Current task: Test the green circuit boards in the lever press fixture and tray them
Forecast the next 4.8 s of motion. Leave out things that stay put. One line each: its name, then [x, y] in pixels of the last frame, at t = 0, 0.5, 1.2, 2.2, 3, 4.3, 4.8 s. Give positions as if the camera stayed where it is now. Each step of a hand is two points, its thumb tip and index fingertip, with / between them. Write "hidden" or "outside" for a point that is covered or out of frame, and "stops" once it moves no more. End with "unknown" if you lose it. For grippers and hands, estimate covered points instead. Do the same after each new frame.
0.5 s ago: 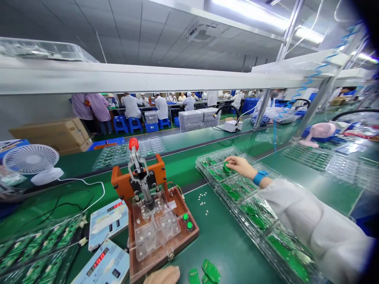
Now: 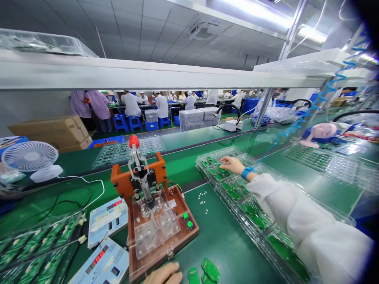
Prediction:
red-handled press lever: [134, 143] [134, 143] [134, 143] [134, 143] [134, 143] [142, 202] [146, 200]
green circuit board: [194, 277] [194, 277] outside outside [150, 240] [144, 245] [144, 245]
green circuit board: outside outside outside [167, 226] [167, 229] [162, 234] [162, 234]
right hand: [219, 164]/[220, 163] [223, 215]/[233, 221] outside [168, 235]/[165, 227] [172, 231]/[168, 223] [153, 224]/[130, 224] [153, 229]/[136, 223]

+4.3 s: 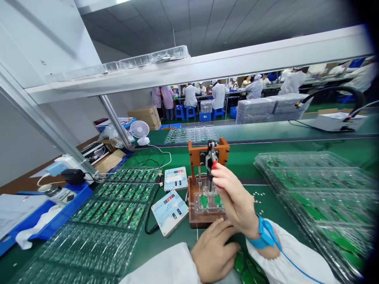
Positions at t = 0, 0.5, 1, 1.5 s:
left hand: [237, 253]/[240, 248] [214, 235]/[213, 238] [180, 212]/[179, 182] [179, 211]/[178, 180]

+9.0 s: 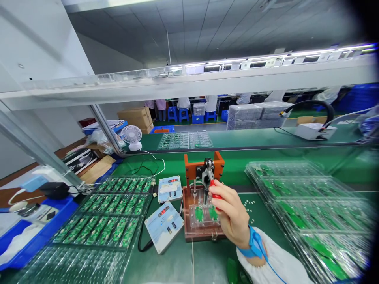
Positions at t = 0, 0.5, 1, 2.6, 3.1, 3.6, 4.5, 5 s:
red-handled press lever: [214, 189] [207, 138] [205, 140] stops
green circuit board: [199, 214] [199, 214] [199, 214] [321, 212] [309, 214] hidden hidden hidden
green circuit board: [213, 213] [213, 213] [213, 213] [324, 213] [319, 216] hidden hidden hidden
green circuit board: hidden [250, 272] [250, 272] [250, 272] [250, 272] [250, 272] [250, 271] [217, 215]
right hand: [217, 207]/[209, 201] [206, 125]/[197, 130] [233, 170]/[229, 166] [316, 209]/[312, 208] [306, 205]/[307, 204] [300, 220]/[308, 231] outside/[247, 268] [218, 222]/[215, 215]

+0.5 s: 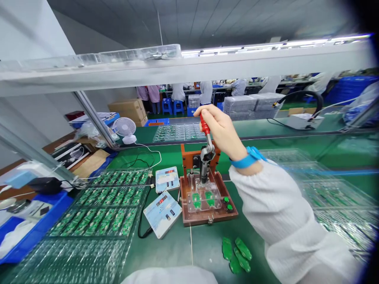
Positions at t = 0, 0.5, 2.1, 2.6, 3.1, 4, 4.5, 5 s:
green circuit board: [197, 200] [197, 200] [308, 191] [296, 194] hidden hidden hidden hidden
green circuit board: [210, 199] [210, 199] [310, 192] [305, 196] hidden hidden hidden hidden
green circuit board: [227, 248] [227, 248] [227, 248] [227, 248] [227, 248] [227, 249] [223, 249] [217, 239]
green circuit board: [243, 248] [243, 248] [243, 248] [243, 248] [243, 248] [243, 247] [213, 200] [211, 199]
right hand: [203, 112]/[193, 117] [229, 158]/[225, 154] [303, 190]/[299, 190] [293, 188]/[294, 187] [289, 200]/[295, 209] [253, 259]/[240, 244] [214, 207]/[211, 200] [214, 207]/[209, 200]

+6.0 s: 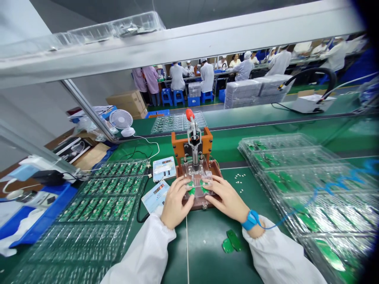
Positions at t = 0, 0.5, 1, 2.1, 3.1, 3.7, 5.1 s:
red-handled press lever: [190, 115] [190, 115] [188, 114] [197, 159] stops
left hand: [191, 194]/[193, 190] [193, 204]/[193, 198] [212, 229]/[218, 220] [216, 230]/[215, 226] [173, 194]/[174, 179] [168, 203]/[169, 173] [164, 206]/[167, 175]
right hand: [206, 196]/[203, 188] [217, 184]/[212, 179] [183, 90]/[183, 100] [199, 181]/[191, 173] stops

